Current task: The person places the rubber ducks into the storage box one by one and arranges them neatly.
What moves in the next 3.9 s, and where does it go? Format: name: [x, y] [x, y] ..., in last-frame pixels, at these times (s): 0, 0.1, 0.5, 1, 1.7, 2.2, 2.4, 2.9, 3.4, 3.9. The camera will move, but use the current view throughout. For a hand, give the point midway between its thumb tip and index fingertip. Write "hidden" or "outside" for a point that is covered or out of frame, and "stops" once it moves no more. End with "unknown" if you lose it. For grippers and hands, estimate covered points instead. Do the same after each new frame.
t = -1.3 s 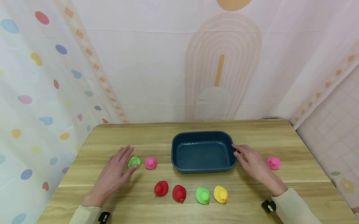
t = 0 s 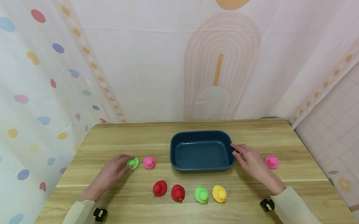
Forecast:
green rubber duck: [133, 163] [133, 163] [134, 162] [137, 161] [146, 157] [155, 154] [158, 152] [168, 148] [176, 146] [180, 146]
left hand: [126, 161] [126, 161] [127, 161] [129, 158] [138, 155] [144, 153] [148, 152] [158, 148] [166, 145] [171, 146]

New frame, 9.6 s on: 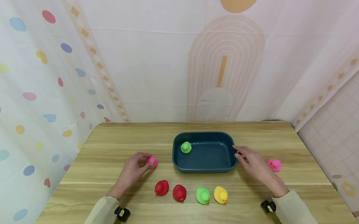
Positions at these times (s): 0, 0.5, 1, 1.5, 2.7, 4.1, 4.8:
pink rubber duck: [152, 162] [152, 162] [154, 158] [158, 157] [171, 151] [189, 144] [194, 144]
left hand: [144, 160] [144, 159] [146, 157] [148, 155] [162, 150] [180, 143] [186, 143]

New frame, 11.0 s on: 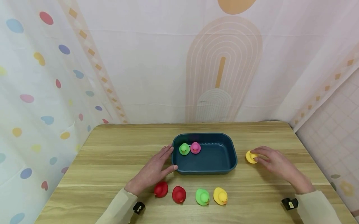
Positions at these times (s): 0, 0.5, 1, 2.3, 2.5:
yellow rubber duck: [252, 157] [249, 153] [242, 149] [217, 147] [215, 146]
right hand: [243, 155] [241, 152] [235, 149] [210, 146] [208, 146]

